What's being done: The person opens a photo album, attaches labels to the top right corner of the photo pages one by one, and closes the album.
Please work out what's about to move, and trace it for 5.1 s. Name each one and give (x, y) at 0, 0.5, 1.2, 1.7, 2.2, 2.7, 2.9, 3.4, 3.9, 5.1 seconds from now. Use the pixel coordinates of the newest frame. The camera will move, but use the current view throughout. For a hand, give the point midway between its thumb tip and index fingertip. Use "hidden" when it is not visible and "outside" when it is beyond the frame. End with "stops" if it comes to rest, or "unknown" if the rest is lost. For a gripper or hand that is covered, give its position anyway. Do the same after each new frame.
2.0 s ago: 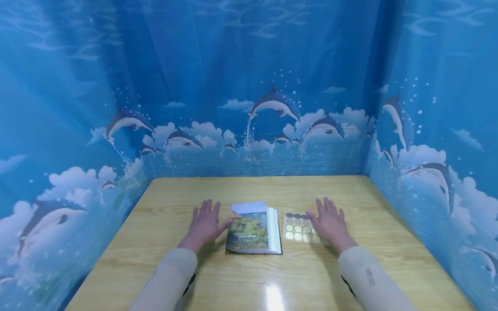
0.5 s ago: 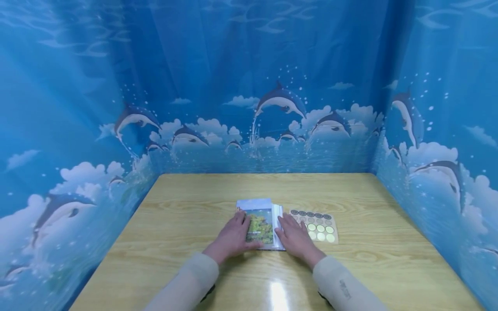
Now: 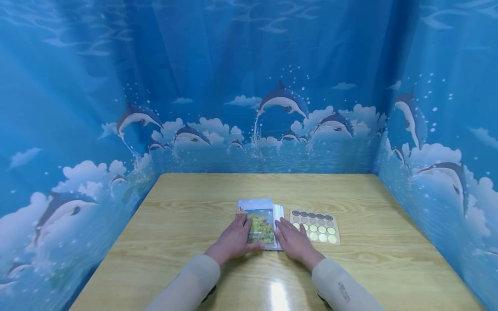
photo album: (261, 225) (261, 224) (259, 223) (254, 224) (242, 223) stops

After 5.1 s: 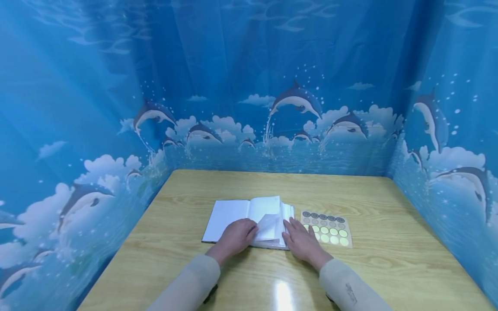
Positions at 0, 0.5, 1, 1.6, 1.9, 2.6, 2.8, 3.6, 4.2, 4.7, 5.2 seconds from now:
photo album: (251, 222) (250, 222) (250, 222) (250, 221) (250, 223) (251, 226) (252, 226) (262, 234) (267, 238) stops
left hand: (257, 230) (248, 228) (222, 221) (209, 226) (208, 233) (209, 241) (209, 242) (221, 244) (248, 228) (302, 224) (314, 231)

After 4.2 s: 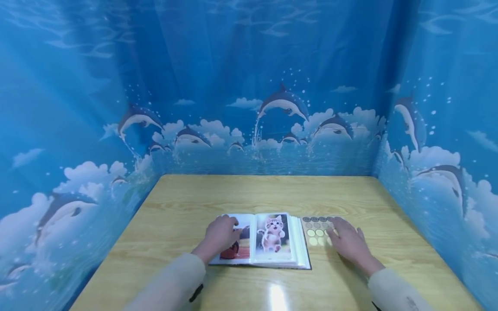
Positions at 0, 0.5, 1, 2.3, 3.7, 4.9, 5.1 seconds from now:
sheet of round stickers: (326, 232) (326, 232) hidden (296, 204) (271, 228) (276, 233) (279, 233)
left hand: (238, 231) (292, 226) (304, 232) (276, 203) (268, 220) stops
right hand: (329, 224) (352, 225) unknown

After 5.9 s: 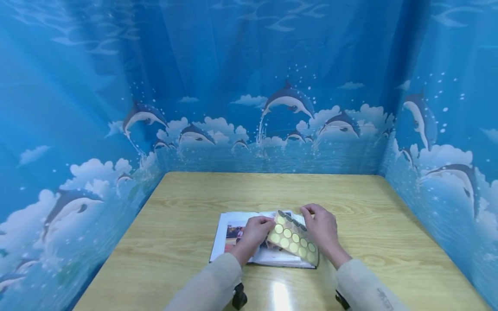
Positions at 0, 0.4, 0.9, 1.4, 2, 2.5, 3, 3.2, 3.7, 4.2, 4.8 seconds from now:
sheet of round stickers: (293, 237) (310, 237) (328, 237) (336, 239) stops
round beige sticker: (300, 210) (317, 206) (319, 207) (310, 209) (287, 206) (269, 205) (256, 208) (253, 210) (250, 214) (249, 220) hidden
left hand: (276, 223) (290, 228) (311, 233) (287, 223) (245, 233) (239, 241) stops
right hand: (302, 209) (319, 205) (323, 206) (313, 208) (290, 206) (272, 205) (258, 209) (255, 210) (252, 214) (248, 223) (244, 229)

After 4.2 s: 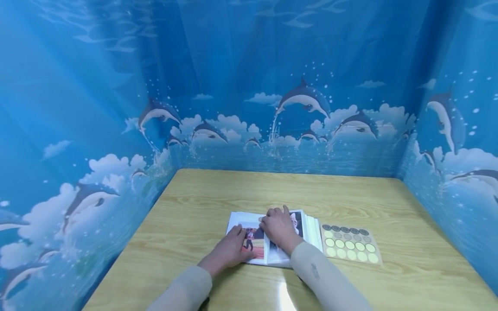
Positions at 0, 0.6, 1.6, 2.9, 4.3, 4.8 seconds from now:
right hand: (259, 223) (256, 228) (257, 230) (256, 229) (284, 224) (314, 218)

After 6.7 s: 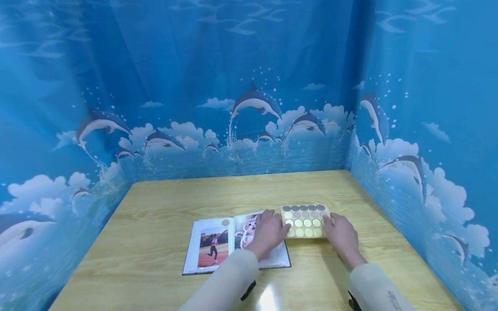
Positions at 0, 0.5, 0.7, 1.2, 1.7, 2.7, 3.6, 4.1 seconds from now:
sheet of round stickers: (306, 221) (294, 216) (291, 217) (293, 214) (285, 217) (278, 226) stops
left hand: (284, 221) (275, 215) (276, 216) (279, 218) (278, 216) (278, 221) stops
right hand: (328, 215) (318, 211) (315, 211) (316, 211) (285, 217) (280, 219) stops

